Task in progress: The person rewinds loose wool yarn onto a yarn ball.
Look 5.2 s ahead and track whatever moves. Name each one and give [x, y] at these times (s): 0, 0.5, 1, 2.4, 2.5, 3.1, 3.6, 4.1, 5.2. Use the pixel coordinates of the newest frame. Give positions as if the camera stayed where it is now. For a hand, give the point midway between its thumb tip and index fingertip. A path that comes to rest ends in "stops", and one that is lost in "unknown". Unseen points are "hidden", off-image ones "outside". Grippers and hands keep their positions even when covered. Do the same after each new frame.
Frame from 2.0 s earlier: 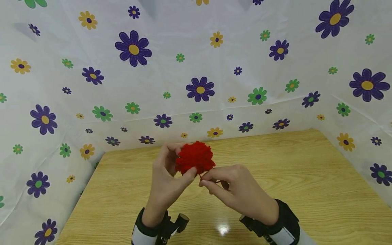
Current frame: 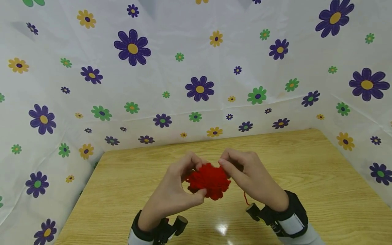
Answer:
red wool yarn ball: [209, 180] [206, 176] [197, 160] [192, 158] [191, 158] [195, 165] [205, 177] [208, 183] [198, 158]
left hand: [198, 176] [199, 172] [191, 153] [184, 148] [182, 148] [186, 152] [201, 166] [207, 174] [194, 152]
right hand: [213, 162] [211, 164] [199, 174] [197, 174] [198, 173] [208, 164] [211, 162] [211, 164] [216, 166]

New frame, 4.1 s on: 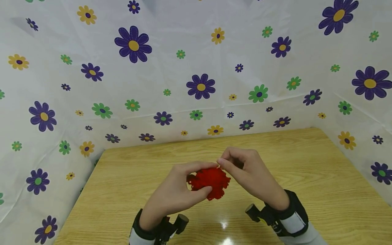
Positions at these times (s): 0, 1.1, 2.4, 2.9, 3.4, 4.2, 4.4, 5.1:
red wool yarn ball: [209, 182] [199, 157] [198, 157] [198, 158] [198, 161] [201, 167] [202, 170] [206, 180]
left hand: [208, 173] [195, 151] [193, 150] [189, 150] [187, 150] [192, 154] [194, 157] [202, 166]
right hand: [212, 162] [217, 164] [209, 177] [206, 179] [206, 178] [204, 172] [204, 170] [208, 171]

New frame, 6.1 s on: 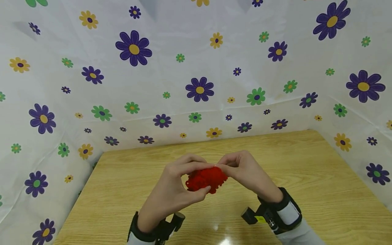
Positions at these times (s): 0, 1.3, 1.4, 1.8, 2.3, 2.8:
red wool yarn ball: [206, 179] [206, 169] [207, 169] [210, 170] [223, 192] [233, 203]
left hand: [205, 175] [204, 165] [204, 165] [207, 166] [190, 161] [191, 159]
right hand: [208, 166] [198, 166] [200, 165] [203, 165] [213, 184] [221, 194]

